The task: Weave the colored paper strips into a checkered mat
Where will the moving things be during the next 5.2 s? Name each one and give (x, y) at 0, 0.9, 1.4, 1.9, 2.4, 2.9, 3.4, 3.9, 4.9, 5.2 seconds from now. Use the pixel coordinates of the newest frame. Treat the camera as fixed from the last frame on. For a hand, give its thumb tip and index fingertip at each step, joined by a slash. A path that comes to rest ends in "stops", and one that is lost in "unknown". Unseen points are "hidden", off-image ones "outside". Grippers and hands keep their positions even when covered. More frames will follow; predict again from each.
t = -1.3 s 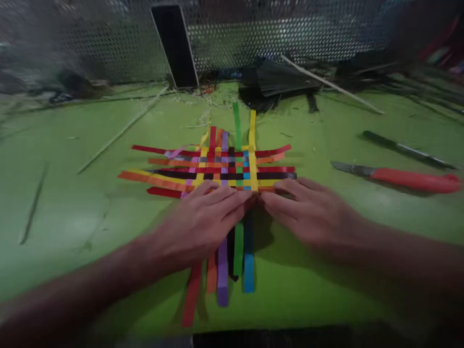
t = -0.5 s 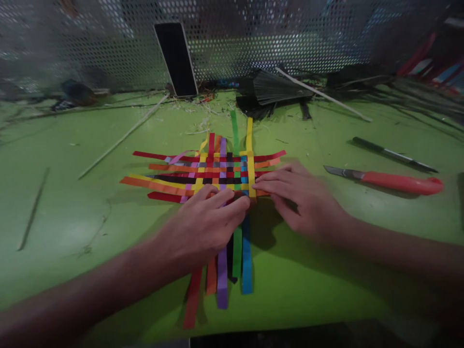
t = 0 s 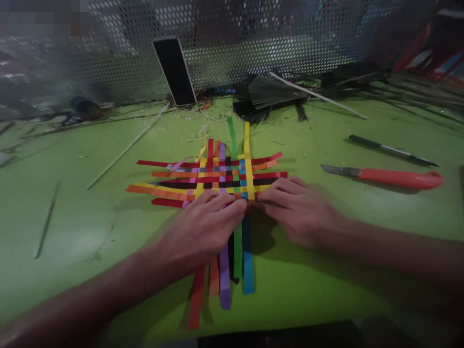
left hand: (238, 219)/(246, 210) (236, 217)/(244, 210) (235, 217)/(244, 210) (239, 224)/(233, 224) (236, 217)/(241, 212) (224, 219)/(237, 216) (227, 215)/(245, 205) (230, 218)/(244, 219) (227, 219)/(249, 216) (224, 217)/(248, 215)
right hand: (264, 205)/(256, 205) (270, 198)/(257, 202) (273, 203)/(255, 205) (278, 180)/(260, 177) (256, 171)/(242, 143) (261, 183)/(256, 178) (280, 186)/(267, 179) (251, 180)/(247, 182) (284, 184)/(262, 179) (271, 171)/(262, 170)

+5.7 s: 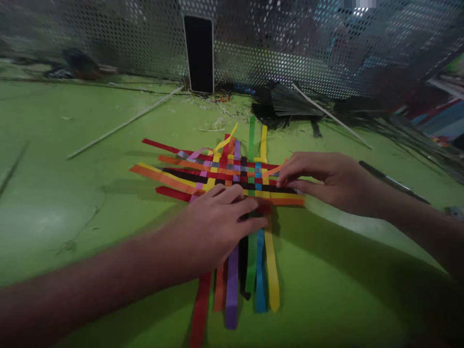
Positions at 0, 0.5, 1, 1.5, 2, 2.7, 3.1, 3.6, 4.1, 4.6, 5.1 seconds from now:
left hand: (244, 223)/(264, 221) (246, 218)/(262, 213) (244, 216)/(263, 211) (240, 219)/(265, 213) (239, 218)/(259, 211) (241, 219)/(258, 209) (239, 220)/(256, 211) (242, 217)/(263, 209) (239, 217)/(259, 210) (250, 224)/(258, 218) (246, 230)/(254, 220)
right hand: (290, 184)/(279, 187) (283, 199)/(278, 188) (288, 202)/(276, 190) (296, 199)/(264, 197) (292, 199)/(265, 199) (293, 213)/(263, 206) (274, 197)/(260, 203) (281, 196)/(264, 197) (279, 199)/(267, 198) (280, 201)/(266, 203) (260, 187)/(254, 186)

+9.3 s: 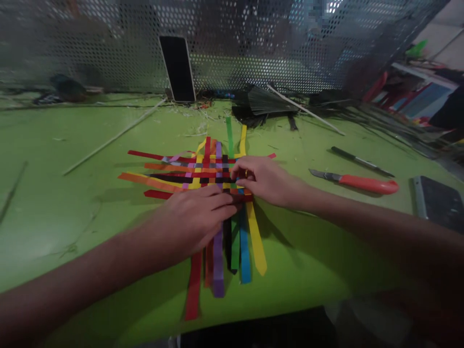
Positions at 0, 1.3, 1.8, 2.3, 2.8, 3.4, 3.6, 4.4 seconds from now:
woven mat of colored paper strips: (218, 180) (210, 178) stops
left hand: (223, 212)/(236, 210) (208, 183)/(213, 183) unknown
right hand: (239, 180)/(233, 181) (253, 185)/(238, 189) (226, 178)/(214, 182) (219, 180)/(224, 183) unknown

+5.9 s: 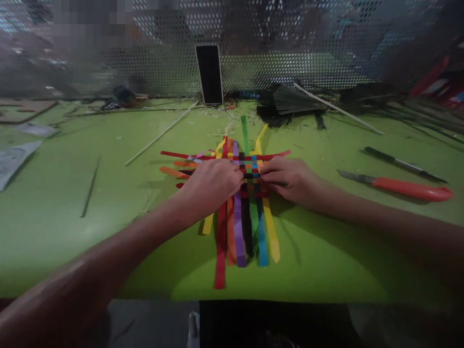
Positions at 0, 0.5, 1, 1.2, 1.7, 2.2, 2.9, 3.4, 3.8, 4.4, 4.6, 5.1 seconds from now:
left hand: (238, 180)/(233, 185) (236, 183)/(234, 186) (235, 188)/(240, 184) (240, 196)/(239, 187) (242, 190)/(237, 187) (243, 190)/(241, 186) (245, 193)/(248, 195) (245, 195)/(254, 196) (241, 188)/(247, 187) (248, 193)/(259, 190) (246, 194)/(259, 193) (242, 194)/(253, 195)
right hand: (262, 182)/(256, 185) (268, 182)/(254, 184) (270, 202)/(256, 183) (268, 195)/(257, 187) (265, 191)/(261, 191) (275, 202)/(261, 200) (266, 187)/(266, 189) (271, 188)/(270, 183) (270, 188)/(262, 191) (270, 190)/(258, 189) (271, 191)/(259, 191) (274, 185)/(257, 170)

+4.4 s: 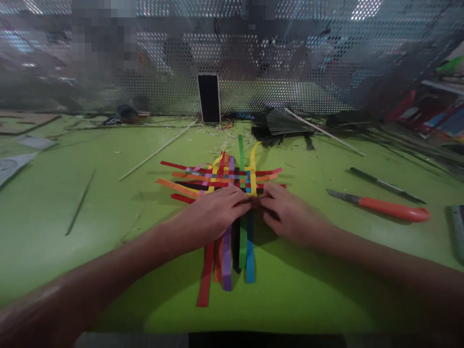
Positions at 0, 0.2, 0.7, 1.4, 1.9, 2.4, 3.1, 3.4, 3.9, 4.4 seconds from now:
left hand: (240, 211)/(251, 207) (238, 212)/(251, 210) (234, 211)/(245, 213) (237, 215)/(247, 213) (237, 218)/(253, 212) (237, 220)/(254, 213) (226, 215)/(245, 225) (228, 208)/(250, 214) (229, 211)/(247, 214) (236, 211)/(253, 211)
right hand: (262, 208)/(250, 207) (262, 208)/(251, 208) (265, 203)/(250, 188) (266, 202)/(250, 180) (278, 193)/(269, 191) (276, 185)/(272, 179) (279, 205)/(281, 201) (288, 203)/(283, 191) (283, 195)/(271, 197) (262, 184)/(259, 182)

